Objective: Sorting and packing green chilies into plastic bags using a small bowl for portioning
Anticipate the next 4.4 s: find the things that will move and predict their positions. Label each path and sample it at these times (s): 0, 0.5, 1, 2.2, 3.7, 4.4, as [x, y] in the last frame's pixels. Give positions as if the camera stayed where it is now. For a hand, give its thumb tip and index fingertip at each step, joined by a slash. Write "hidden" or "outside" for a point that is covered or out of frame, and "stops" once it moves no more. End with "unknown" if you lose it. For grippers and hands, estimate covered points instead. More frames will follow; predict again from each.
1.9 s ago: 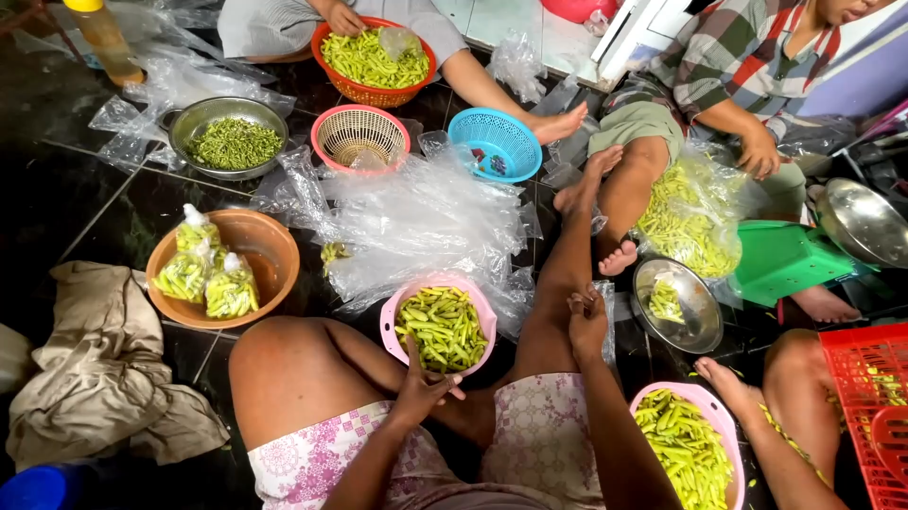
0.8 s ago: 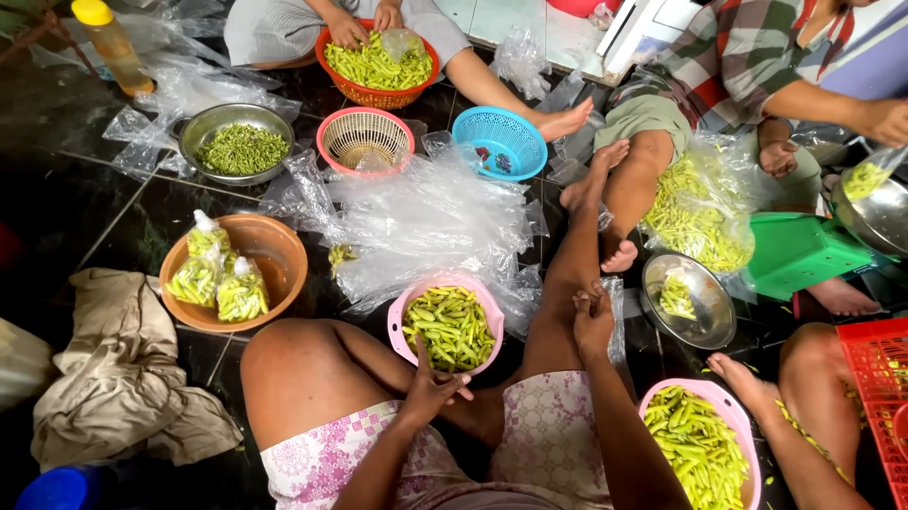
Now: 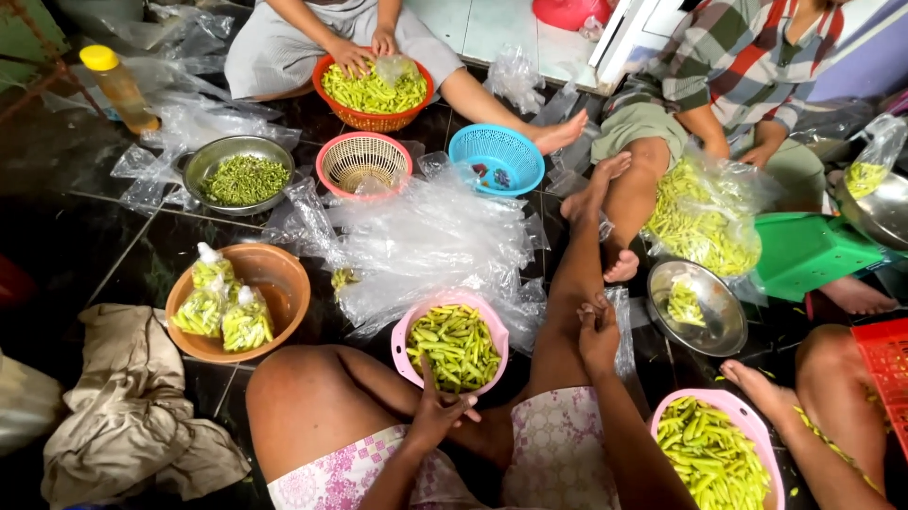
right hand: [589, 313]/[595, 295] [586, 308]/[592, 293] [585, 307]/[588, 293] [501, 354]/[504, 326] stops

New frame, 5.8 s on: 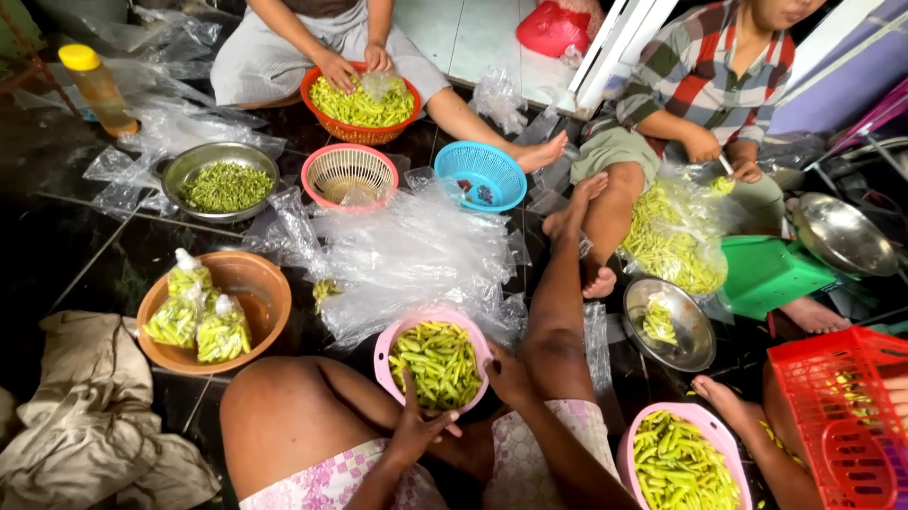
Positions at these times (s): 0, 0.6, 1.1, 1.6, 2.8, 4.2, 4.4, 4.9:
left hand: [452, 418]/[399, 373] [449, 407]/[397, 363] [581, 168]/[602, 165] [450, 399]/[401, 357] [447, 417]/[395, 375] stops
right hand: [487, 365]/[488, 344] [480, 389]/[495, 357] unknown

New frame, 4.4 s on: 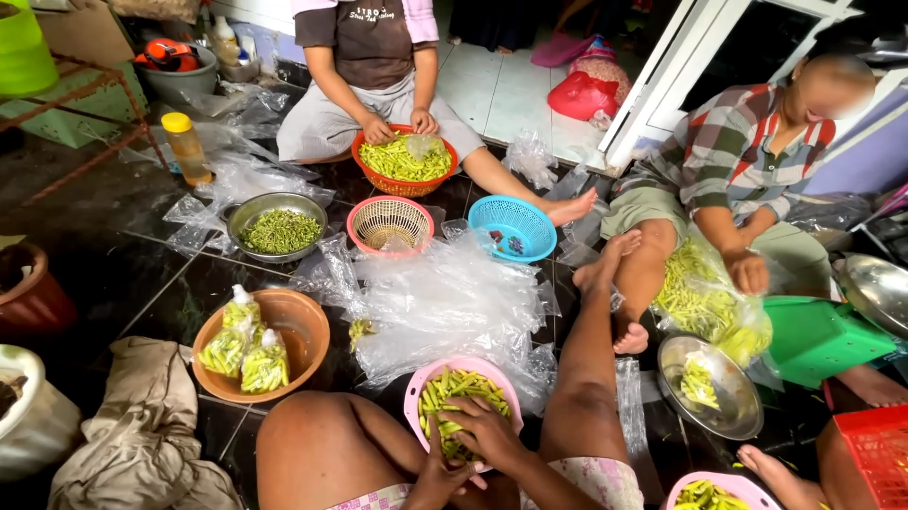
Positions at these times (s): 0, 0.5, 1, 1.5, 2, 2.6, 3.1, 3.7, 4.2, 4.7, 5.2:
small clear bag of green chilies: [264, 364] [264, 364] [264, 364] [264, 364] [264, 364] [264, 364] [264, 364] [264, 364] [264, 364] [264, 364] [294, 368]
left hand: [476, 466]/[425, 418] [477, 464]/[425, 419] [473, 466]/[423, 419] [477, 464]/[426, 418] [475, 465]/[424, 417] [477, 468]/[425, 419] [476, 466]/[425, 420] [472, 466]/[422, 417] [473, 464]/[416, 414] [477, 472]/[444, 426] [478, 488]/[482, 471]
right hand: [459, 431]/[441, 411] [468, 414]/[456, 387] [465, 404]/[450, 389] [464, 421]/[444, 398] [453, 420]/[435, 403] [452, 425]/[439, 398] [470, 419]/[454, 401] [471, 429]/[461, 405] [414, 369]/[403, 359] [287, 372]/[281, 363] [290, 340]/[282, 330]

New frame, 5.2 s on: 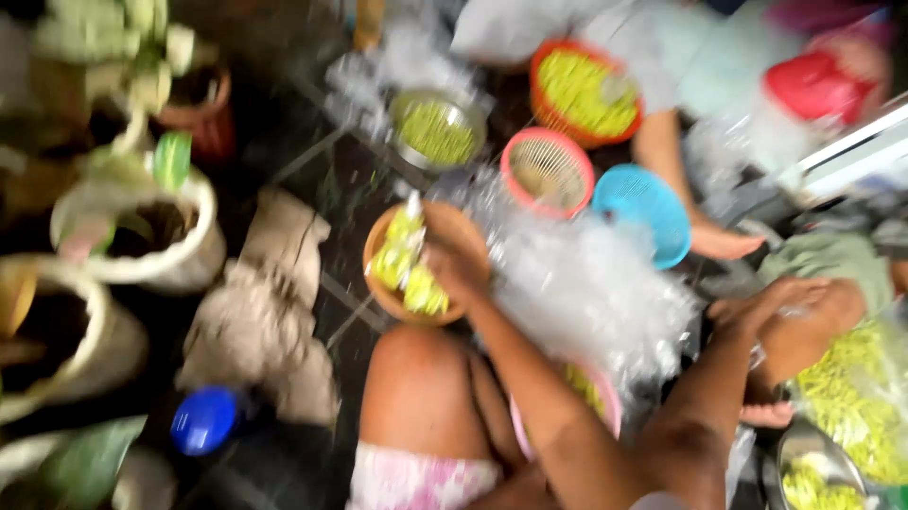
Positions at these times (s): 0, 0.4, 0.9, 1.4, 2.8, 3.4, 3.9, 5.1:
small clear bag of green chilies: [424, 288] [450, 290] [617, 500] [569, 507] [577, 493] [653, 482] [694, 425] [672, 428]
right hand: [432, 262]/[428, 249] [481, 282]/[488, 261] [642, 479]/[632, 467] [604, 482]/[599, 480] outside/[613, 493] outside/[706, 496] [728, 439]/[751, 404] [739, 404]/[730, 392]

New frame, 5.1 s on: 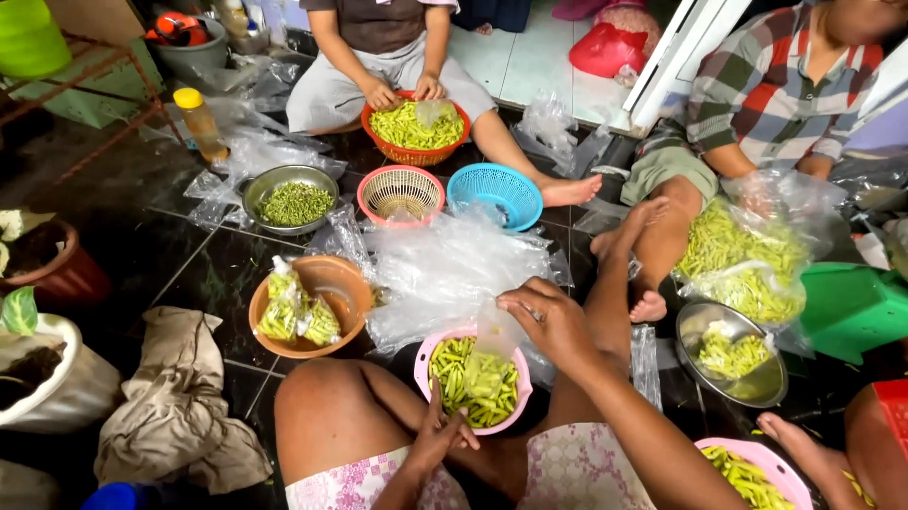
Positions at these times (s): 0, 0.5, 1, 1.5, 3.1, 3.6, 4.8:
small clear bag of green chilies: [490, 354] [487, 352] [499, 332] [569, 250] [567, 280] stops
small clear bag of green chilies: [319, 322] [319, 322] [319, 322] [319, 322] [316, 313] [442, 343] [510, 443]
right hand: [510, 310]/[503, 304] [512, 306]/[504, 298] [516, 283]/[511, 278] [611, 237]/[608, 236] [321, 335]/[333, 335] [461, 352]/[454, 335] [511, 409]/[510, 410]

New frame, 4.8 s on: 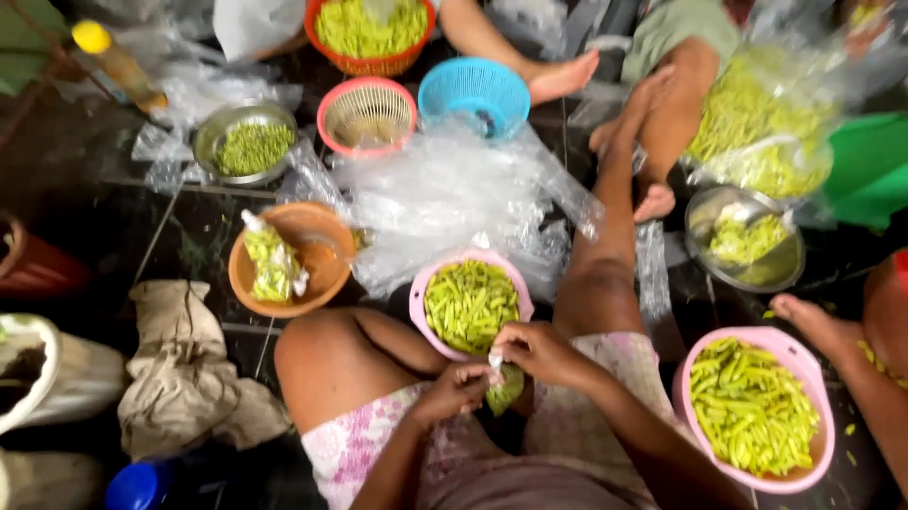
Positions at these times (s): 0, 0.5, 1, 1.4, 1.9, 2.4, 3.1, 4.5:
small clear bag of green chilies: [504, 384] [503, 393] [492, 389] [504, 385] [550, 336] [455, 296] [415, 308] [444, 300]
left hand: [488, 381]/[500, 378] [493, 389]/[504, 391] [463, 383]/[475, 387] [442, 365]/[456, 358] [430, 348]/[434, 335] [444, 350]/[412, 320] [461, 354]/[414, 321] [471, 349]/[429, 309]
right hand: [501, 352]/[500, 352] [511, 335]/[511, 339] [493, 360]/[482, 326] [519, 403]/[507, 381] [584, 344]/[584, 320] [484, 295]/[481, 264] [483, 268]/[466, 261] [493, 255]/[487, 215]

